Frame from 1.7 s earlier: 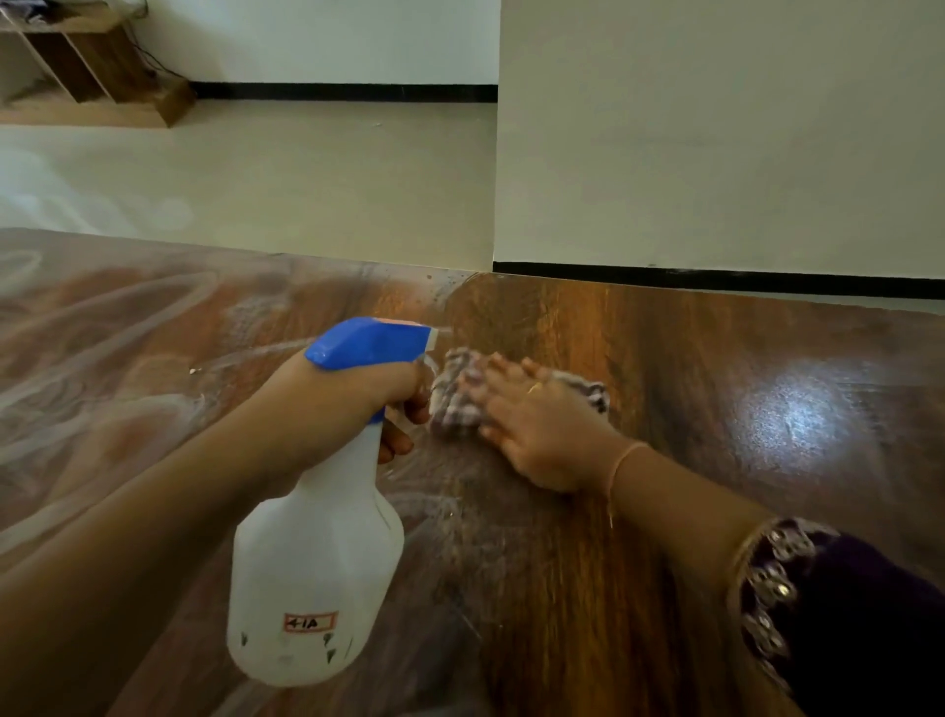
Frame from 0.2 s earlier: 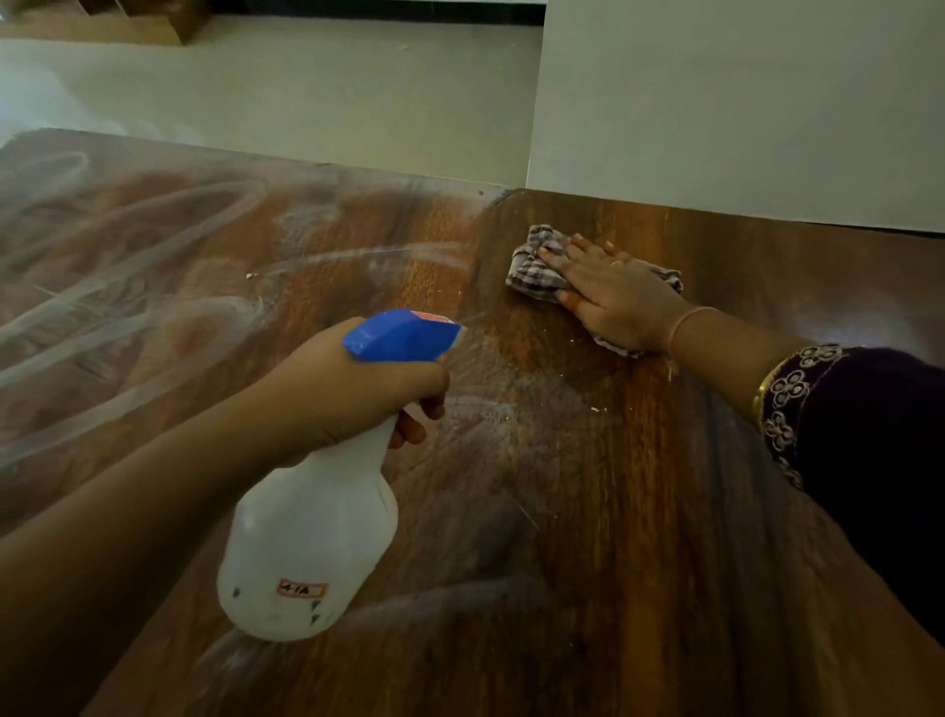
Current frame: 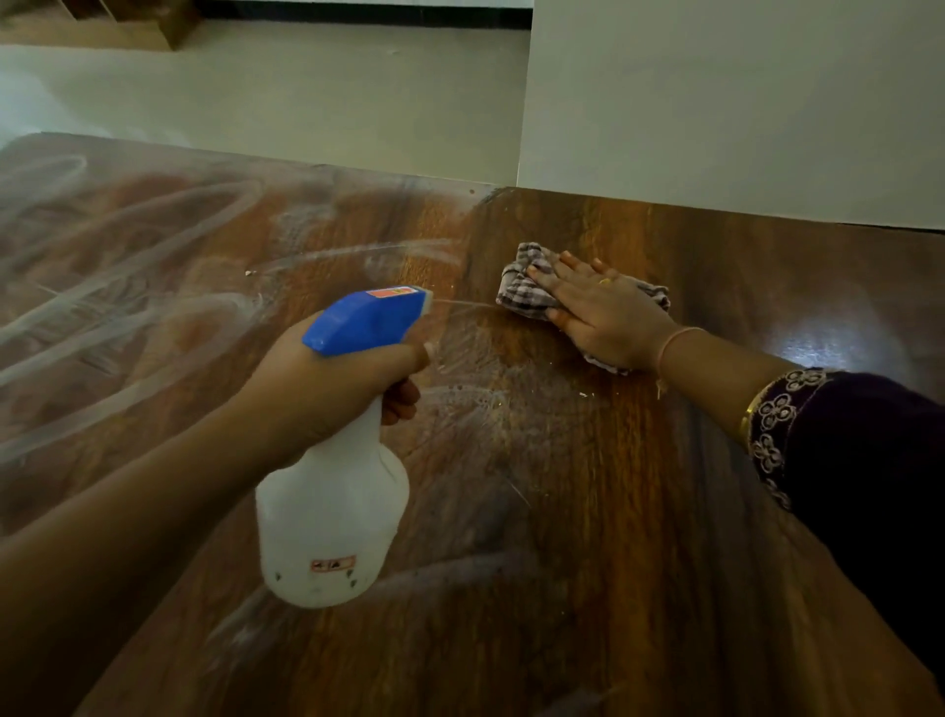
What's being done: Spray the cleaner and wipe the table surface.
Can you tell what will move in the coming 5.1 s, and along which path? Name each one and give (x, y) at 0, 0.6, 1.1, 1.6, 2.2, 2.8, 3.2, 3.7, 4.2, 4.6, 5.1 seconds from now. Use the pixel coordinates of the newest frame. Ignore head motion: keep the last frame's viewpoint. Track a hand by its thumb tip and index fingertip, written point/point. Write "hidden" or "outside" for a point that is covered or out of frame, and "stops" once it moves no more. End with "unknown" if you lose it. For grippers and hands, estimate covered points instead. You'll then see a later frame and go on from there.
white spray bottle with blue nozzle: (341, 461) (273, 584) (220, 628) outside outside outside outside hidden hidden hidden hidden
checkered cloth: (573, 300) (538, 375) (539, 431) (508, 580) (654, 594) (582, 630) outside outside outside outside outside
left hand: (427, 349)/(414, 372) (404, 432)/(382, 468) (349, 455)/(350, 480) (314, 565)/(316, 593) (260, 695)/outside outside outside unknown
right hand: (550, 307)/(532, 264) (511, 395)/(497, 339) (521, 449)/(494, 394) (487, 632)/(455, 559) (617, 596)/(607, 509) (539, 628)/(552, 544) outside/(609, 621) outside outside outside outside

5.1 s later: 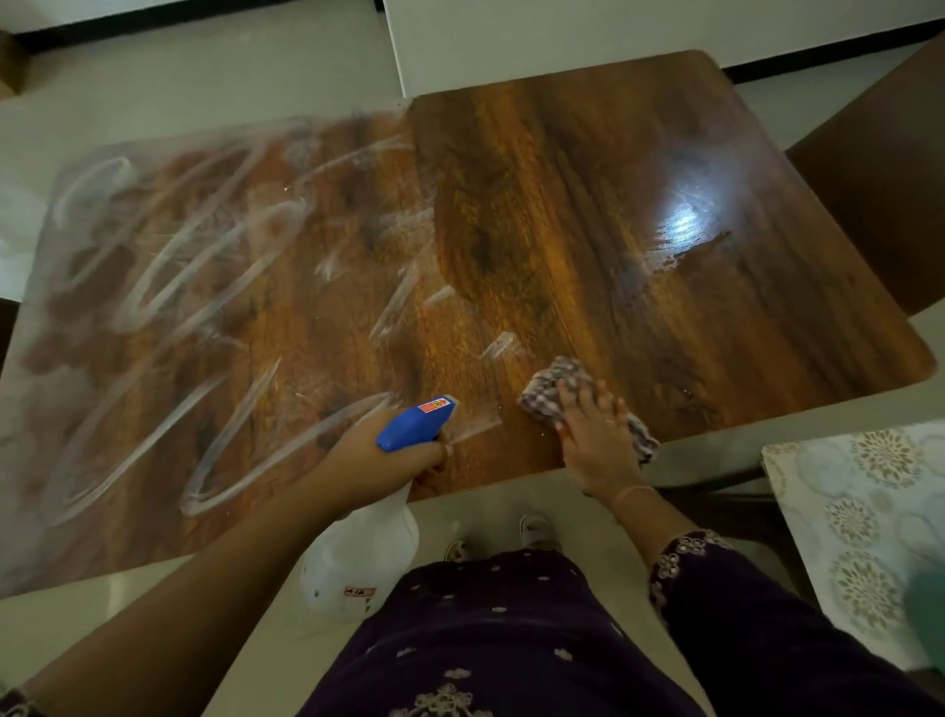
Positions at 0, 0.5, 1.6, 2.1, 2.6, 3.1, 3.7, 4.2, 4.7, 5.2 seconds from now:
white spray bottle with blue nozzle: (371, 522) (417, 506) (458, 482) (471, 474) (467, 480) (482, 468) (495, 470) (478, 503) (453, 529) (440, 538)
checkered cloth: (582, 408) (674, 369) (627, 361) (630, 356) (645, 392) (666, 343) (690, 373) (549, 411) (657, 342) (588, 385)
left hand: (456, 448)/(428, 450) (487, 427)/(473, 432) (498, 394)/(500, 398) (515, 386)/(512, 394) (508, 392)/(507, 397) (528, 385)/(526, 393) (542, 391)/(543, 393) (518, 419)/(522, 421) (495, 428)/(491, 451) (465, 440)/(468, 452)
right hand: (564, 419)/(566, 379) (683, 356)/(678, 328) (632, 343)/(606, 337) (647, 349)/(628, 323) (674, 362)/(654, 365) (683, 333)/(685, 322) (665, 403)/(679, 359) (540, 457)/(533, 403) (632, 364)/(655, 327) (557, 427)/(580, 376)

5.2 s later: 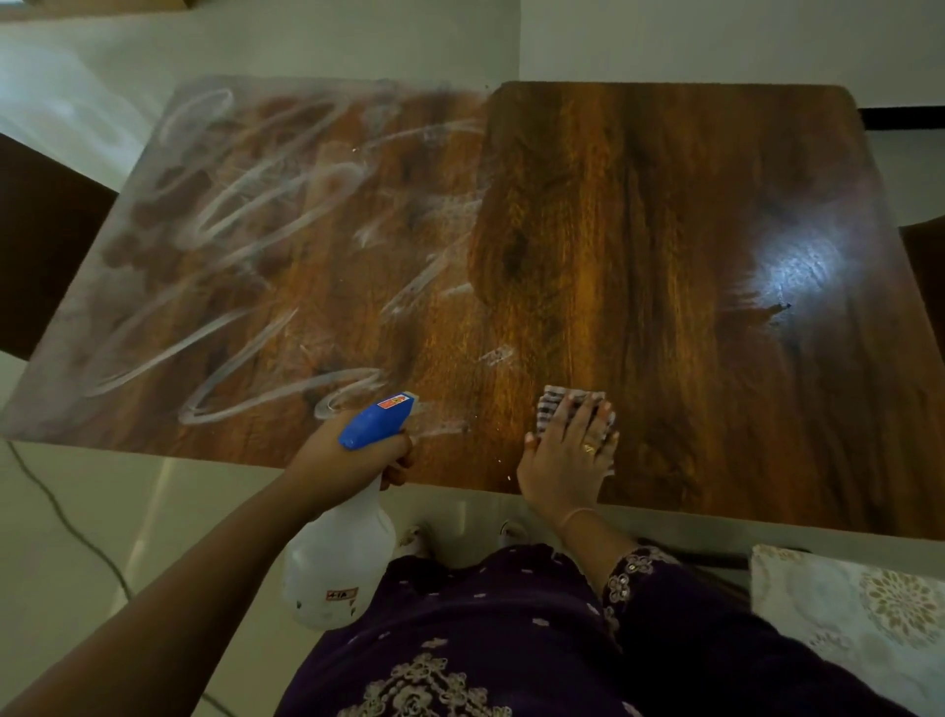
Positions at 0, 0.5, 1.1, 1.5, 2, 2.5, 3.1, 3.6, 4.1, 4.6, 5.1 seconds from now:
white spray bottle with blue nozzle: (347, 523) (281, 512) (179, 499) (155, 492) (142, 478) (197, 442) (219, 424) (225, 408) (228, 393) (243, 362) (279, 345)
checkered cloth: (573, 421) (606, 410) (430, 407) (462, 431) (533, 403) (548, 374) (443, 361) (390, 326) (494, 261) (504, 260) (425, 267)
left hand: (405, 441)/(405, 453) (348, 432)/(345, 437) (261, 432)/(257, 441) (237, 431)/(236, 437) (224, 413)/(224, 422) (271, 376)/(256, 399) (286, 357)/(281, 374) (291, 338)/(284, 356) (288, 323)/(284, 337) (300, 293)/(297, 320) (330, 279)/(326, 296)
right hand: (527, 453)/(569, 410) (575, 433)/(613, 405) (419, 435)/(436, 391) (429, 455)/(465, 421) (506, 417)/(544, 390) (516, 385)/(559, 360) (435, 388)/(444, 342) (380, 351)/(387, 304) (467, 286)/(496, 248) (488, 282)/(499, 245) (420, 291)/(422, 249)

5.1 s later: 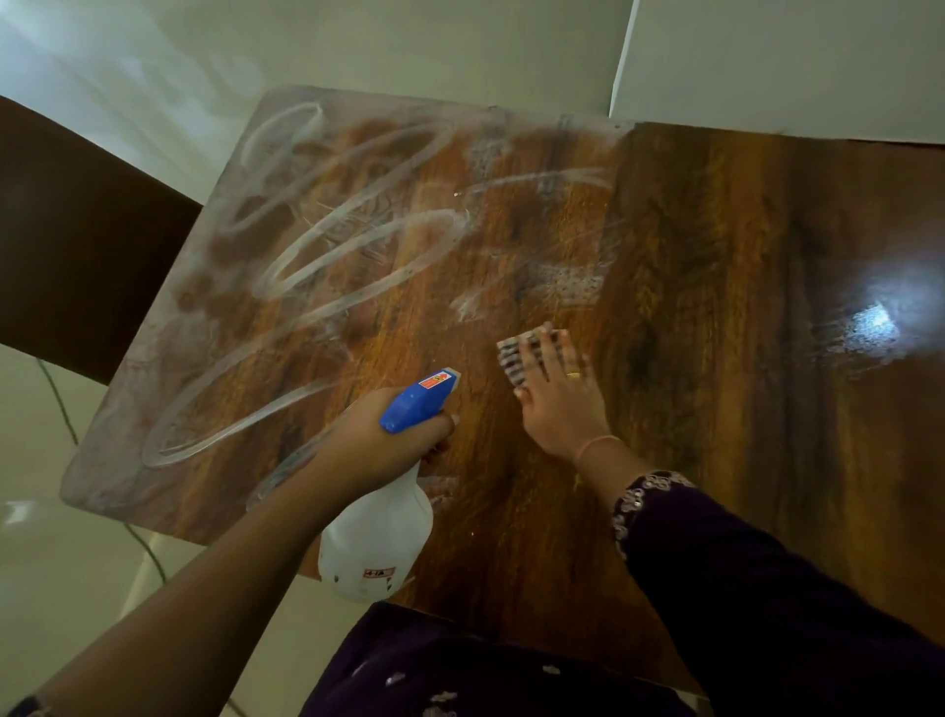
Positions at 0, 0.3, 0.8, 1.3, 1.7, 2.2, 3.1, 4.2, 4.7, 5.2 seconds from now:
white spray bottle with blue nozzle: (384, 500) (405, 456) (402, 384) (371, 365) (350, 369) (391, 330) (407, 273) (455, 239) (482, 221) (509, 181)
checkered cloth: (533, 358) (644, 325) (612, 338) (614, 338) (612, 338) (601, 283) (632, 246) (644, 223) stops
left hand: (448, 414)/(439, 431) (465, 373)/(449, 387) (467, 319)/(450, 341) (451, 317)/(431, 328) (432, 320)/(414, 333) (434, 270)/(418, 286) (428, 219)/(427, 226) (516, 179)/(502, 202) (549, 170)/(543, 184) (569, 120)/(551, 137)
right hand: (524, 387)/(531, 335) (613, 344)/(646, 304) (582, 358)/(612, 316) (579, 357)/(613, 316) (584, 354)/(633, 316) (568, 296)/(612, 268) (614, 264)/(647, 234) (618, 241)/(651, 218) stops

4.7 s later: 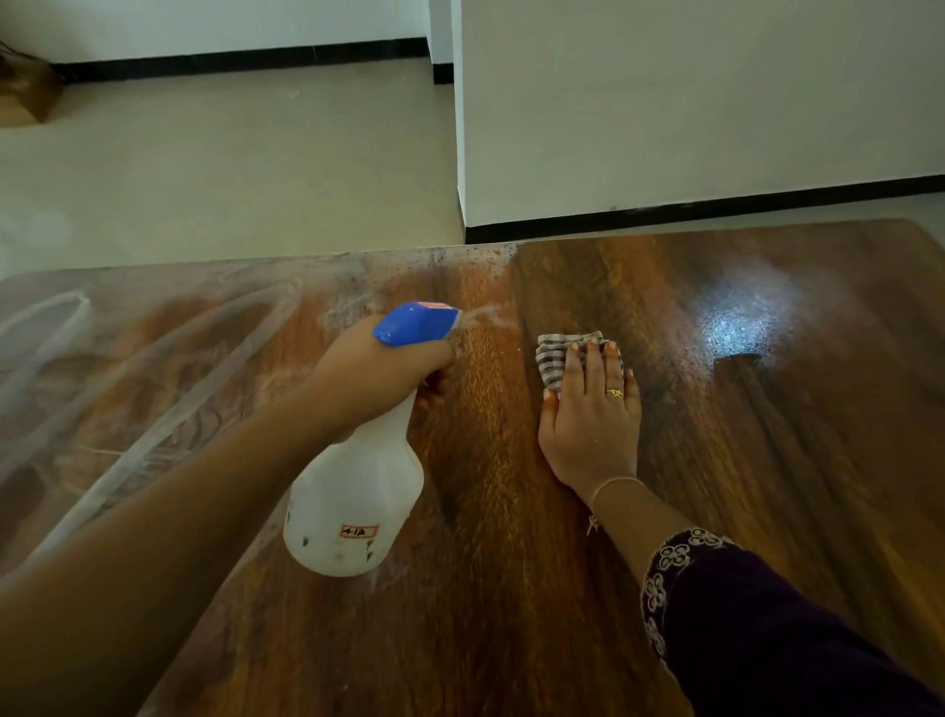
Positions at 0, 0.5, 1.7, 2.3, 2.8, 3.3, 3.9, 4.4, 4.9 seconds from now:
white spray bottle with blue nozzle: (368, 452) (393, 377) (294, 401) (241, 411) (182, 453) (141, 466) (184, 498) (228, 454) (257, 425)
checkered cloth: (570, 362) (571, 362) (572, 361) (572, 362) (571, 361) (571, 360) (571, 362) (572, 361) (571, 320)
left hand: (449, 353)/(446, 375) (456, 282)/(438, 306) (356, 299)/(353, 320) (287, 304)/(287, 330) (238, 328)/(232, 360) (173, 339)/(188, 393) (209, 378)/(217, 397) unknown
right hand: (552, 394)/(577, 355) (554, 394)/(578, 353) (554, 394)/(581, 355) (554, 393)/(581, 356) (553, 394)/(579, 357) (553, 393)/(581, 357) (553, 393)/(582, 358) (552, 393)/(581, 357) (541, 343)/(579, 306)

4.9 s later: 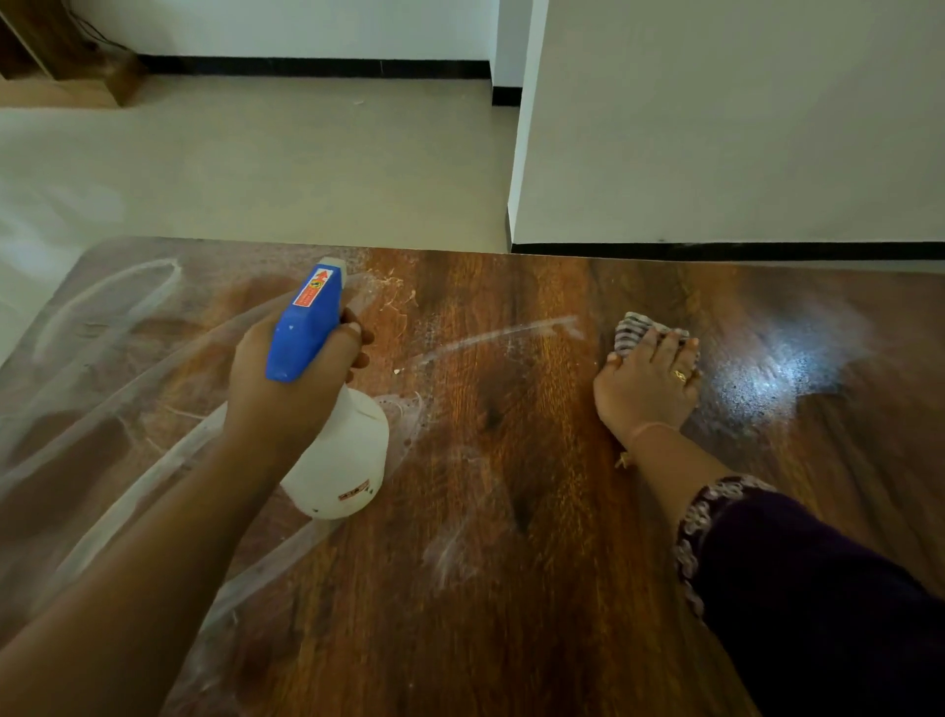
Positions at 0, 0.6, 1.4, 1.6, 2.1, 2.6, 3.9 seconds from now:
white spray bottle with blue nozzle: (331, 407) (329, 390) (336, 380) (340, 379) (334, 376) (339, 377) (321, 381)
checkered cloth: (650, 340) (658, 304) (560, 253) (455, 277) (638, 258) (540, 304) (459, 249)
left hand: (326, 324)/(337, 334) (337, 298)/(349, 299) (366, 286)/(374, 289) (372, 288)/(376, 288) (360, 282)/(364, 283) (368, 283)/(376, 287) (341, 294)/(359, 299)
right hand: (617, 360)/(658, 327) (635, 322)/(666, 291) (551, 266)/(566, 234) (458, 294)/(457, 256) (612, 276)/(644, 247) (543, 324)/(549, 281) (452, 264)/(467, 229)

